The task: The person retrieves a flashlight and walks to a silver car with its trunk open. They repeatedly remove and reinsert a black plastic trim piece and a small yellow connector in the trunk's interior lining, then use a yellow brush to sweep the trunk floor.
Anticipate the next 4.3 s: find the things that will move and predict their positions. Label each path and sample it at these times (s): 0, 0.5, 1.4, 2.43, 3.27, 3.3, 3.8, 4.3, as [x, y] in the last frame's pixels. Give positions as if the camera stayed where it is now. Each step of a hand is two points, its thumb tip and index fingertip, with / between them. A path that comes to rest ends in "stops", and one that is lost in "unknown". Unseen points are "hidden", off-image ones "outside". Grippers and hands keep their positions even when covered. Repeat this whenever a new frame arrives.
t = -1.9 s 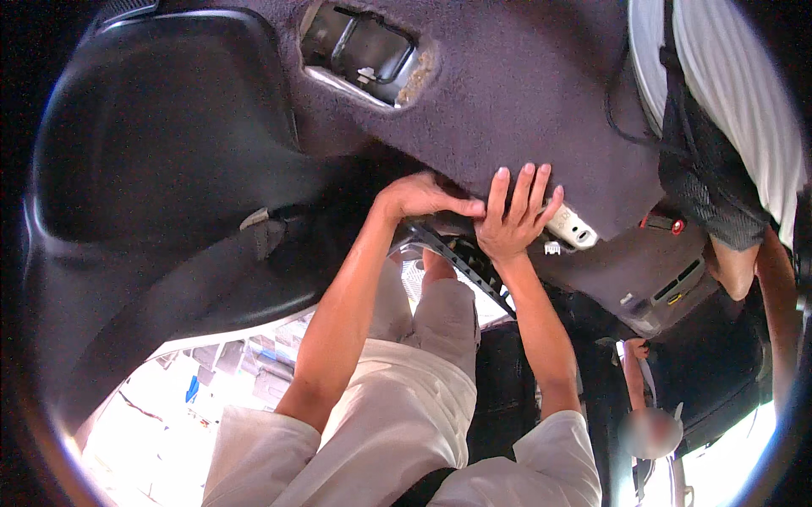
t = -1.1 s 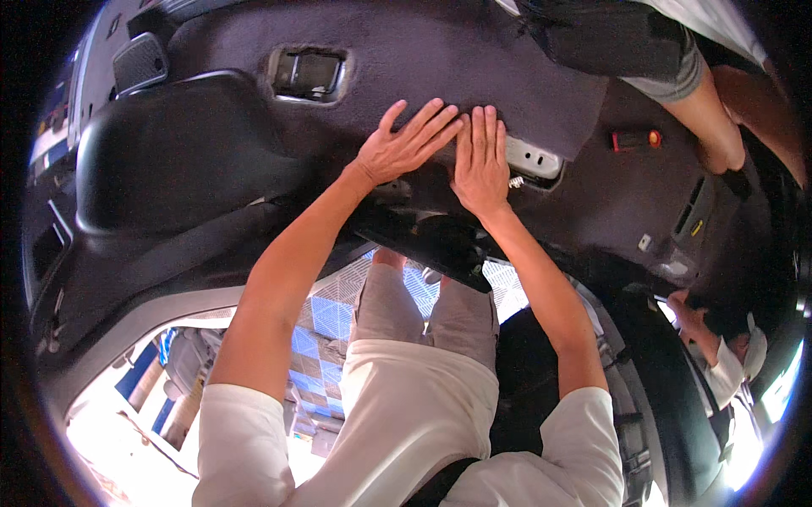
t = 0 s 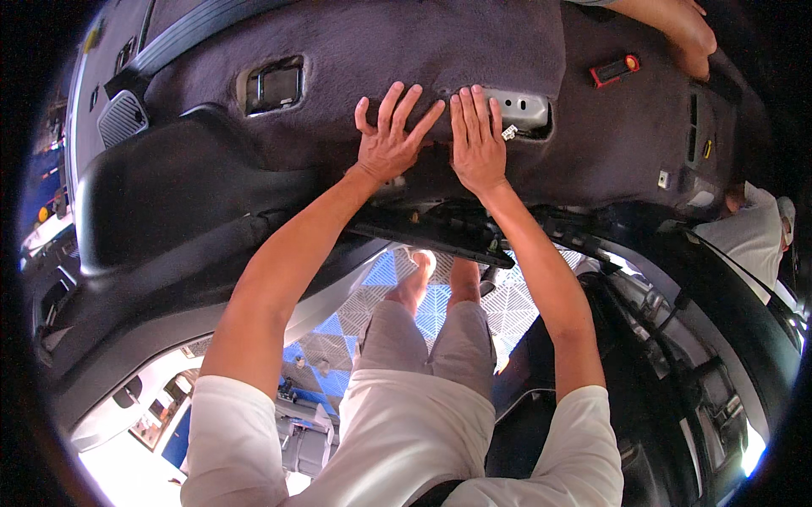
left hand: [419, 132]/[440, 105] [419, 135]/[435, 108] [381, 139]/[394, 100] [419, 179]/[443, 156] [421, 171]/[447, 153] [421, 170]/[448, 153] [417, 173]/[433, 152] [428, 206]/[432, 165]
right hand: [455, 130]/[455, 97] [453, 136]/[452, 101] [432, 130]/[419, 96] [455, 180]/[459, 160] [467, 175]/[468, 165] [466, 174]/[468, 164] [542, 232]/[544, 228] [557, 258]/[545, 254]

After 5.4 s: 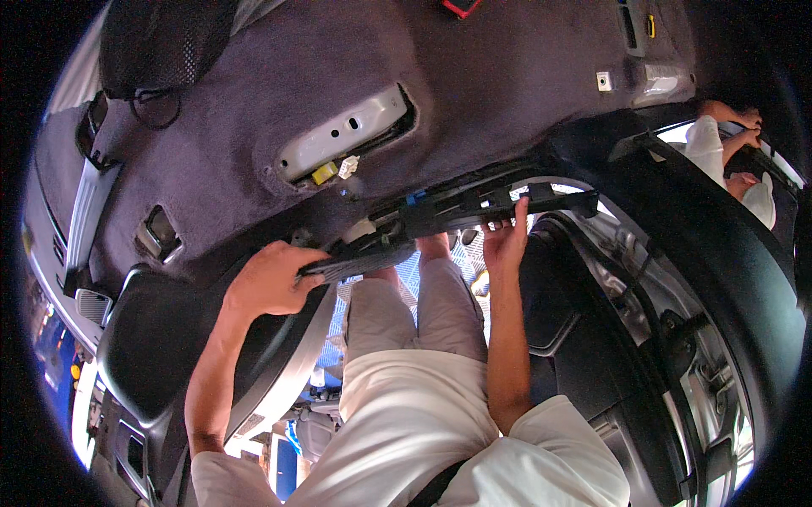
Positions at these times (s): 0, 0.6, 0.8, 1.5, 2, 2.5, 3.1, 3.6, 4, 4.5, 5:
black plastic trim piece with ribbed step pad: [419, 226] [400, 240] [389, 236] [396, 224] [402, 218] [412, 215] [418, 227] [418, 214] [406, 220] [365, 230] [359, 224]
left hand: [311, 280]/[317, 260] [292, 247]/[279, 223] [295, 258]/[273, 217] [313, 283]/[288, 208] [315, 276]/[298, 217] [332, 286]/[374, 230] [390, 261]/[392, 246] [387, 244]/[383, 211] [390, 244]/[387, 213] [308, 230]/[251, 239] [306, 221]/[240, 252]
right hand: [526, 203]/[510, 197] [480, 198]/[494, 204] [465, 186]/[476, 194] [464, 173]/[490, 196] [513, 155]/[556, 184] [512, 157]/[549, 181] [528, 195]/[543, 201] [502, 162]/[539, 184] [550, 161]/[556, 185] [372, 197]/[385, 185] [342, 194]/[373, 177]

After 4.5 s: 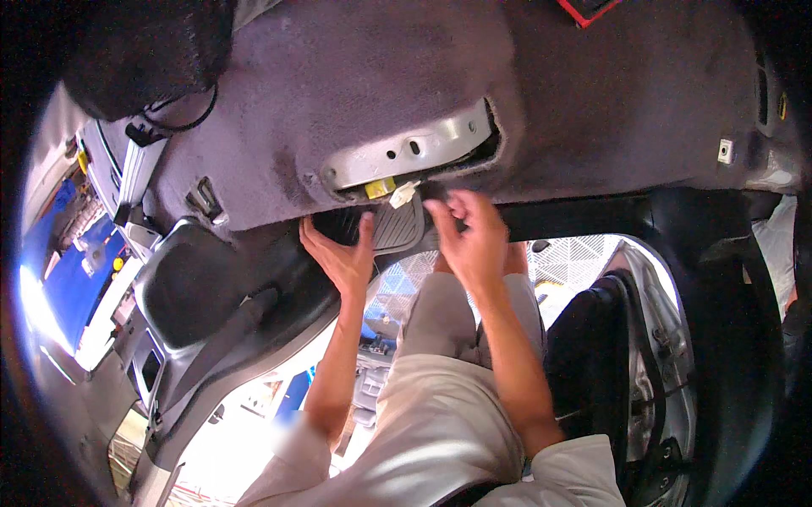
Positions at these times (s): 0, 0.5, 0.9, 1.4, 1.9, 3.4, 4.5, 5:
black plastic trim piece with ribbed step pad: [429, 226] [421, 223] [432, 221] [431, 210] [395, 216] [441, 219] [462, 216] [421, 236]
left hand: [366, 218]/[305, 214] [368, 204]/[296, 217] [381, 192]/[306, 206] [348, 214]/[325, 213] [336, 220]/[324, 216] [408, 248]/[413, 248] [398, 241]/[421, 240] [392, 258]/[416, 238]
right hand: [437, 207]/[456, 197] [408, 192]/[445, 182] [411, 183]/[445, 186] [352, 205]/[346, 192] [345, 208]/[351, 191] [434, 178]/[458, 171] [438, 171]/[460, 167] [403, 212]/[428, 194]

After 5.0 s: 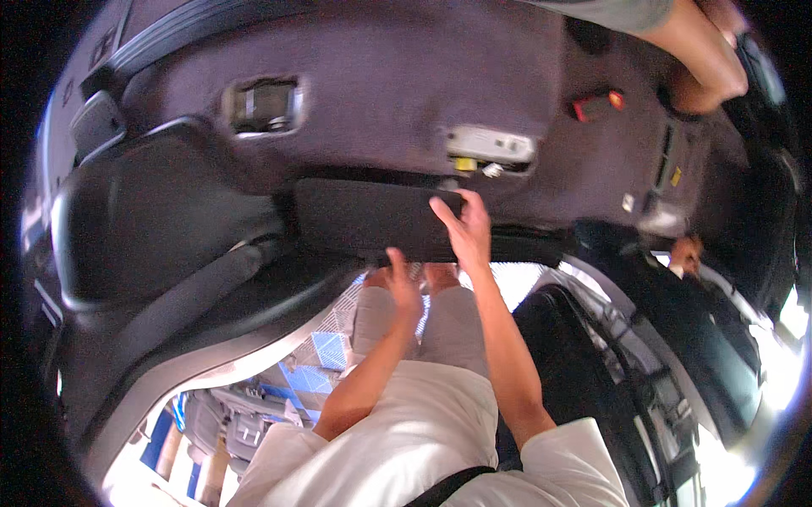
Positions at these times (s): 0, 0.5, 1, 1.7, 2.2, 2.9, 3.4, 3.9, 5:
black plastic trim piece with ribbed step pad: [425, 231] [414, 242] [418, 252] [421, 255] [401, 243] [383, 266] [383, 267] [383, 265] [383, 282]
left hand: [387, 250]/[396, 242] [400, 285]/[409, 248] [415, 252]/[435, 231] [446, 268]/[453, 243] [434, 273]/[443, 256] [426, 283]/[433, 263] [427, 283]/[432, 264] [425, 281]/[428, 260] [436, 315]/[442, 290]
right hand: [435, 200]/[451, 194] [467, 277]/[499, 265] [480, 282]/[508, 274] [479, 283]/[508, 276] [492, 272]/[513, 253] [493, 315]/[505, 299] [499, 318]/[507, 300] [497, 309]/[507, 289] [350, 182]/[356, 189]

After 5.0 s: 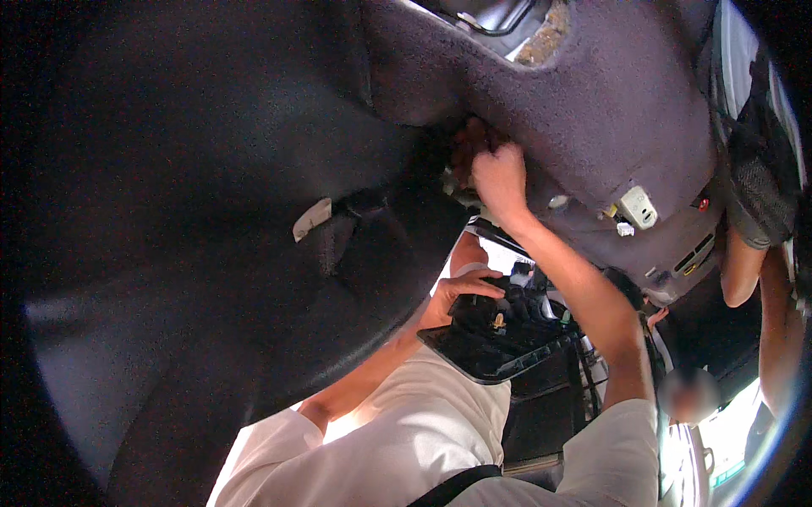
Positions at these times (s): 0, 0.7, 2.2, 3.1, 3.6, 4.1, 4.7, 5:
black plastic trim piece with ribbed step pad: [510, 323] [514, 308] [706, 323] outside [633, 21] stops
left hand: [482, 323]/[497, 299] [480, 324]/[495, 297] [372, 170]/[366, 128] [535, 178]/[533, 149] [542, 152]/[525, 154] [551, 164]/[531, 153] [549, 191]/[545, 178] [552, 189]/[536, 174]
right hand: [457, 136]/[455, 145] [533, 107]/[540, 79] [578, 290]/[640, 248] [503, 126]/[609, 57] [591, 207]/[569, 186] [573, 211]/[567, 204] [594, 205]/[592, 194] [595, 203]/[597, 197]

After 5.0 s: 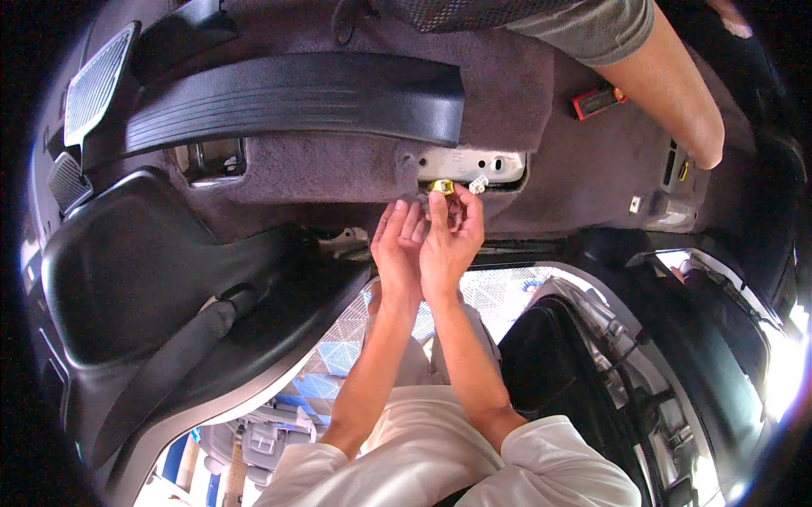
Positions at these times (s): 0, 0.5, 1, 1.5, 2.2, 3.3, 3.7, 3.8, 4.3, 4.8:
small yellow connector: [441, 188] [443, 189] [439, 188] [424, 185] [435, 187] stops
left hand: [399, 207]/[401, 199] [421, 196]/[412, 203] [423, 200]/[415, 205] [415, 203]/[410, 205] [405, 209]/[400, 197] [394, 199]/[337, 198] [406, 183]/[315, 190] [407, 181]/[317, 187] [408, 178]/[319, 181] [426, 196]/[333, 176]
right hand: [436, 194]/[446, 185] [434, 199]/[453, 186] [442, 202]/[449, 183] [434, 196]/[438, 185] [435, 202]/[434, 203] [440, 198]/[526, 184] [455, 200]/[493, 178] [450, 198]/[486, 177] [457, 180]/[486, 175] [438, 207]/[511, 182]

